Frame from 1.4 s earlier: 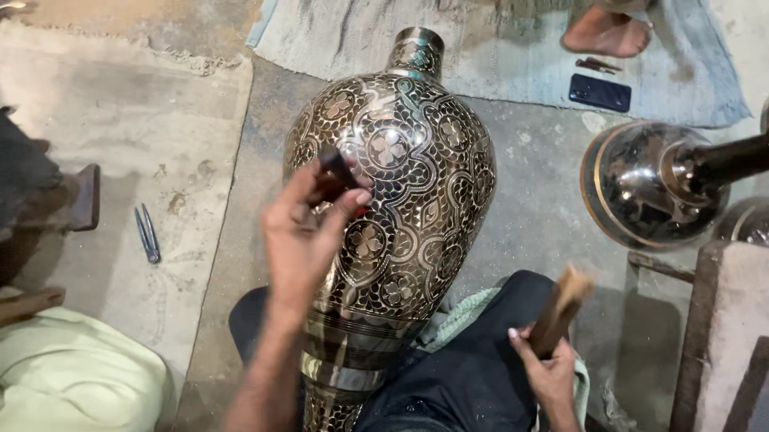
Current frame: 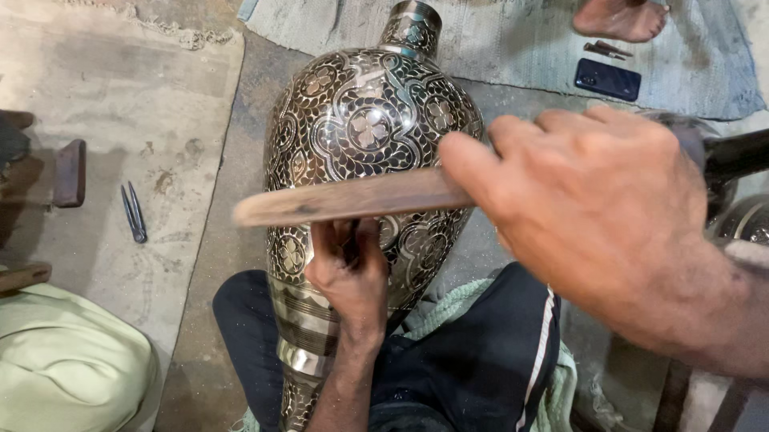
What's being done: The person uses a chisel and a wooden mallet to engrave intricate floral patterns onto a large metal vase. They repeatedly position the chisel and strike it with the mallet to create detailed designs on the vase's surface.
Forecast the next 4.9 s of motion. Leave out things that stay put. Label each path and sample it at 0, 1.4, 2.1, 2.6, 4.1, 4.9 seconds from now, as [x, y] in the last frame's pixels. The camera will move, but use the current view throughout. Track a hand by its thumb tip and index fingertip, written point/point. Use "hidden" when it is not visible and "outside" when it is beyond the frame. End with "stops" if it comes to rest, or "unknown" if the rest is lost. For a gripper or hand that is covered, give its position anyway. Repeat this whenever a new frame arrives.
small dark chisel: [348, 244] [346, 236] [358, 207] [368, 222] [373, 201] [393, 202]
wooden stick mallet: [402, 192] [419, 189] [381, 155] [419, 178] [499, 142] [473, 148]
left hand: [359, 219]/[339, 203] [363, 211]/[343, 195] [378, 209]/[373, 195] [384, 214]/[379, 189] [378, 211]/[372, 176] [381, 220]/[394, 184]
right hand: [461, 170]/[476, 158] [460, 163]/[474, 154] [538, 174]/[528, 155] [533, 186]/[524, 165] [532, 239]/[558, 200] [515, 229]/[527, 203]

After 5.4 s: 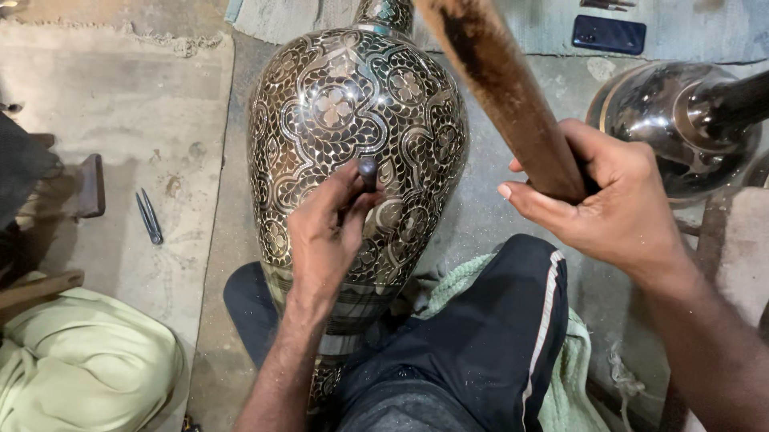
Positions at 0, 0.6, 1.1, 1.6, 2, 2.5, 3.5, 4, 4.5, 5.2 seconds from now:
small dark chisel: [363, 180] [378, 177] [388, 185] [388, 182] [399, 184] [410, 185] [419, 193] [390, 160] [431, 207] [434, 212]
wooden stick mallet: [511, 90] [447, 153] [512, 114] [511, 121] [529, 130] [488, 186] [499, 210] [577, 310] [559, 302] [519, 252]
left hand: [362, 194]/[363, 161] [372, 194]/[381, 166] [381, 204]/[388, 169] [380, 200]/[387, 167] [381, 199]/[396, 174] [397, 205]/[404, 183] [404, 218]/[414, 190] [388, 189]/[405, 144] [420, 227]/[448, 195] [415, 224]/[443, 204]
right hand: [509, 190]/[525, 159] [508, 210]/[521, 196] [502, 218]/[518, 193] [522, 223]/[532, 202] [521, 236]/[536, 217] [519, 248]/[533, 229] [507, 269]/[523, 250] [511, 328]/[526, 330] [511, 346]/[518, 334] [506, 302]/[522, 291]

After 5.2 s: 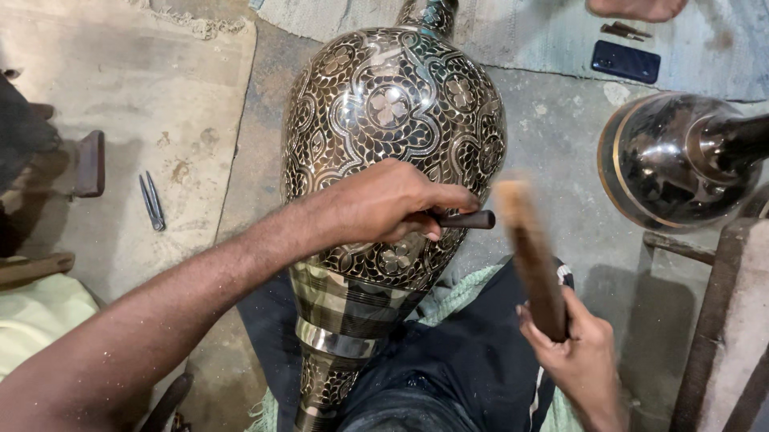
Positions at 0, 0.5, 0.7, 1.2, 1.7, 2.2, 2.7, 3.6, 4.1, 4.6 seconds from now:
large engraved metal vase: [384, 178] [384, 178] [384, 178] [384, 178] [384, 178] [384, 178] [384, 178] [384, 178] [385, 195] [384, 190]
small dark chisel: [463, 221] [459, 233] [457, 238] [456, 244] [450, 256] [446, 269] [443, 268] [233, 278] [326, 354] [273, 187]
wooden stick mallet: [535, 264] [528, 279] [522, 282] [546, 290] [499, 291] [564, 344] [501, 307] [492, 357] [447, 360] hidden
left hand: [442, 231]/[472, 213] [437, 243]/[471, 225] [434, 249]/[470, 227] [430, 258]/[464, 239] [430, 261]/[459, 256] [424, 261]/[452, 268] [420, 260]/[456, 269] [251, 278]/[247, 268] [326, 336]/[344, 330] [235, 187]/[273, 164]
right hand: [521, 312]/[536, 302] [498, 313]/[515, 308] [497, 316]/[514, 315] [497, 318]/[514, 316] [484, 317]/[500, 317] [487, 317]/[505, 323] [490, 323]/[510, 321] [497, 363]/[506, 352] [481, 407]/[470, 388] [567, 106]/[535, 101]

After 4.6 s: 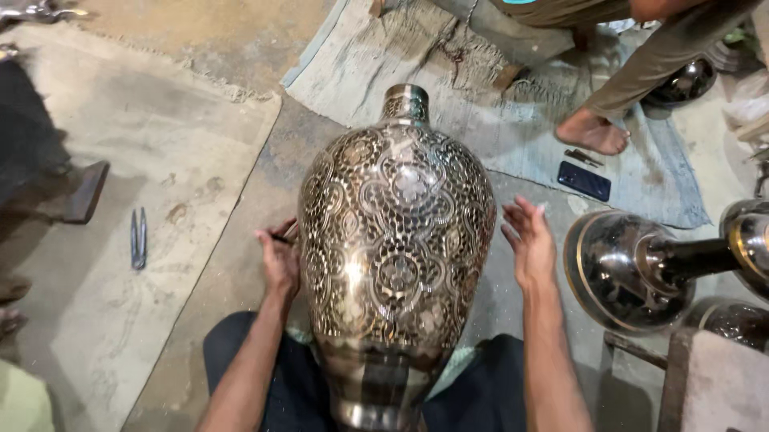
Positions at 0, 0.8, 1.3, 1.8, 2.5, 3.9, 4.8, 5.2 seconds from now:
small dark chisel: [284, 233] [266, 215] [253, 202] [429, 191] [492, 258] [487, 269] [487, 258] [491, 243]
wooden stick mallet: hidden hidden [419, 413] [416, 409] [555, 347] [533, 327] [521, 304] [596, 287]
left hand: [252, 227]/[286, 212] [294, 170]/[303, 169] [252, 185]/[243, 181] [442, 198]/[447, 156] [476, 271]/[508, 254] [470, 272]/[501, 267] [468, 268]/[494, 256] [476, 259]/[501, 237]
right hand: [544, 206]/[518, 198] [477, 209]/[449, 206] [488, 254]/[483, 252] [468, 422]/[466, 417] [517, 399]/[526, 371] [490, 351]/[500, 351] [499, 341]/[507, 339] [536, 320]/[546, 311]

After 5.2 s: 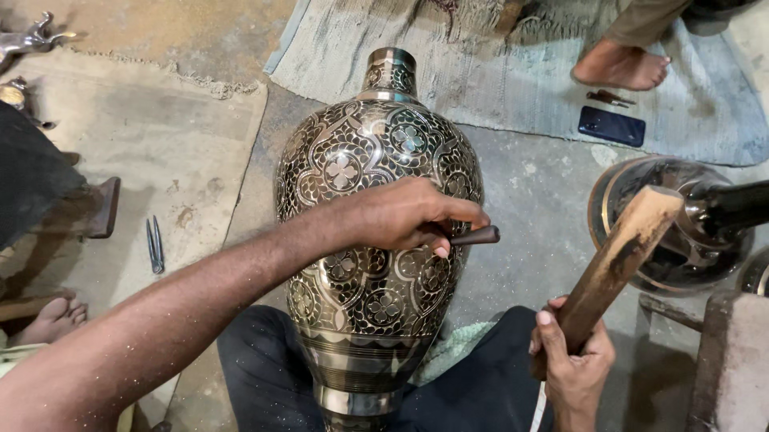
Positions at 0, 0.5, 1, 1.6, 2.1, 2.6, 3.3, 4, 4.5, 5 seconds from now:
small dark chisel: [471, 236] [473, 252] [469, 248] [466, 243] [459, 242] [452, 234] [446, 230] [431, 225] [418, 225] [409, 221]
wooden stick mallet: [607, 278] [582, 292] [533, 281] [551, 282] [523, 264] [593, 245] [523, 243] [583, 189] [494, 221] [519, 187]
left hand: [453, 257]/[485, 228] [446, 262]/[488, 242] [447, 264]/[484, 242] [445, 259]/[479, 229] [443, 263]/[469, 229] [436, 258]/[458, 226] [430, 251]/[447, 223] [423, 247]/[428, 217] [410, 240]/[420, 213] [393, 234]/[411, 208]
right hand: [541, 314]/[554, 303] [510, 314]/[522, 310] [513, 312]/[523, 309] [523, 309]/[540, 303] [531, 297]/[540, 292] [542, 288]/[553, 276] [549, 287]/[562, 270] [542, 260]/[557, 243] [551, 257]/[558, 228] [552, 241]/[558, 210]

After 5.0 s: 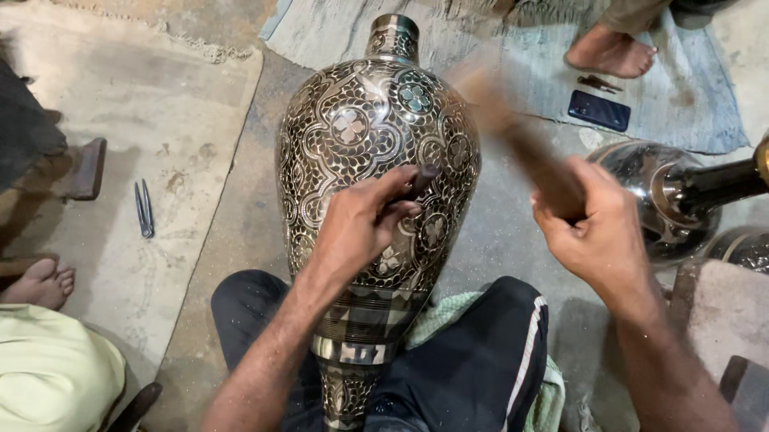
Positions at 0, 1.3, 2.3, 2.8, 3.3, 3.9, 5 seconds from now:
small dark chisel: [416, 185] [392, 193] [382, 213] [375, 244] [371, 246] [371, 258] hidden
wooden stick mallet: [526, 146] [469, 156] [445, 176] [414, 203] [408, 209] [403, 223] [426, 242]
left hand: [399, 197]/[419, 172] [392, 213]/[395, 180] [393, 219]/[388, 197] [394, 221]/[387, 208] [385, 230]/[385, 230] [383, 234]/[381, 225] [400, 240]/[394, 217]
right hand: [549, 206]/[557, 176] [529, 193]/[533, 164] [535, 192]/[538, 174] [518, 196]/[517, 188] [511, 199]/[515, 195] [506, 203]/[500, 197] [499, 199]/[504, 200]

